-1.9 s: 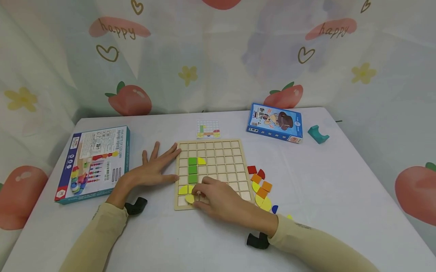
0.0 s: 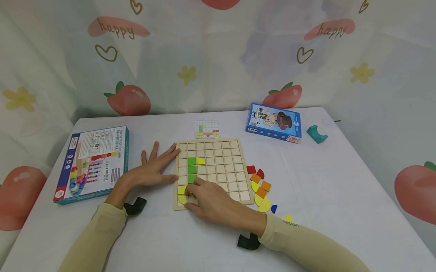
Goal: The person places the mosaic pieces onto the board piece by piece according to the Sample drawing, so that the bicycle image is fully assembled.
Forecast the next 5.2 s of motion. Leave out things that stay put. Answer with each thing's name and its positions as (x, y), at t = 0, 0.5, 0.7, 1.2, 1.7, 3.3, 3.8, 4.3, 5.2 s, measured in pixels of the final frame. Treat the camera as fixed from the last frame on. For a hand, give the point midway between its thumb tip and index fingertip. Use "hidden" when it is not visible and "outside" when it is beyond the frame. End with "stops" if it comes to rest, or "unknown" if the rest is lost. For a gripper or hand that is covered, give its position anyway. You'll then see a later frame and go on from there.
right hand: (193, 201) (200, 196) (211, 192) (243, 185) (264, 192) (269, 211) (269, 214) (268, 215) (266, 216)

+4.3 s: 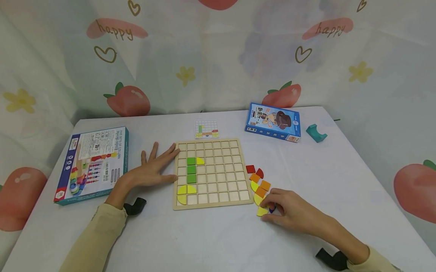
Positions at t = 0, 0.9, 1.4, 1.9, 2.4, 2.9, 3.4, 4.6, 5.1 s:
yellow quarter-circle mosaic piece: (262, 212) (261, 212) (253, 212) (239, 204) (224, 198) (209, 197) (198, 197) (192, 199) (191, 199)
right hand: (267, 214) (265, 216) (258, 215) (245, 207) (230, 200) (215, 200) (203, 200) (197, 201) (197, 201)

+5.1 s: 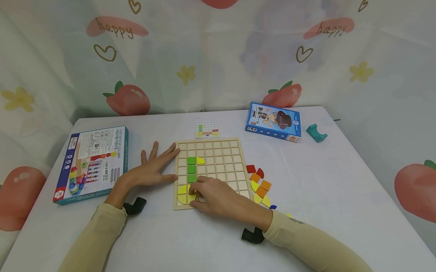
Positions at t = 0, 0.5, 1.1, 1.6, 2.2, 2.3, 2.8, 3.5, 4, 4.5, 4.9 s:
right hand: (198, 201) (198, 201) (204, 197) (215, 195) (241, 190) (246, 190) (266, 188) (276, 189) stops

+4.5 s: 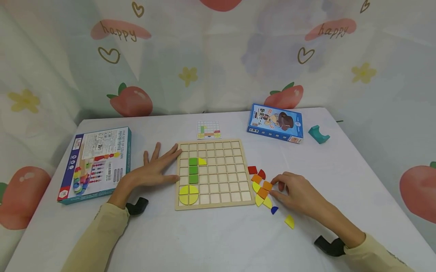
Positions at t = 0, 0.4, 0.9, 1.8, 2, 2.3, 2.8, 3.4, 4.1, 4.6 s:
orange square mosaic piece: (268, 186) (269, 185) (269, 184) (247, 181) (240, 182) (233, 183) (223, 184) (214, 187) (204, 189) (204, 189)
right hand: (277, 190) (279, 189) (278, 187) (257, 184) (252, 184) (245, 185) (235, 186) (224, 189) (215, 189) (215, 189)

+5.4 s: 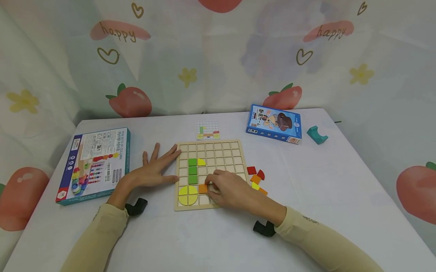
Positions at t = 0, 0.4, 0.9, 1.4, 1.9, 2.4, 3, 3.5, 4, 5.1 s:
right hand: (214, 190) (214, 190) (215, 190) (233, 184) (255, 179) (263, 180) (264, 181) (265, 183) (266, 183) (269, 183)

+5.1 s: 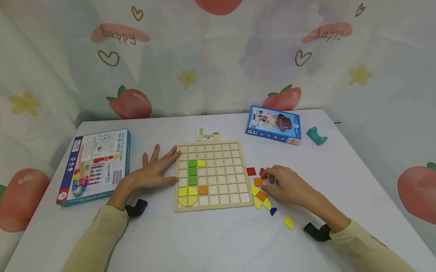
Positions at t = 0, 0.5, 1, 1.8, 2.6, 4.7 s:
orange square mosaic piece: (258, 182) (259, 182) (257, 181) (241, 182) (222, 188) (213, 189)
right hand: (269, 184) (269, 184) (267, 183) (252, 184) (233, 190) (223, 191)

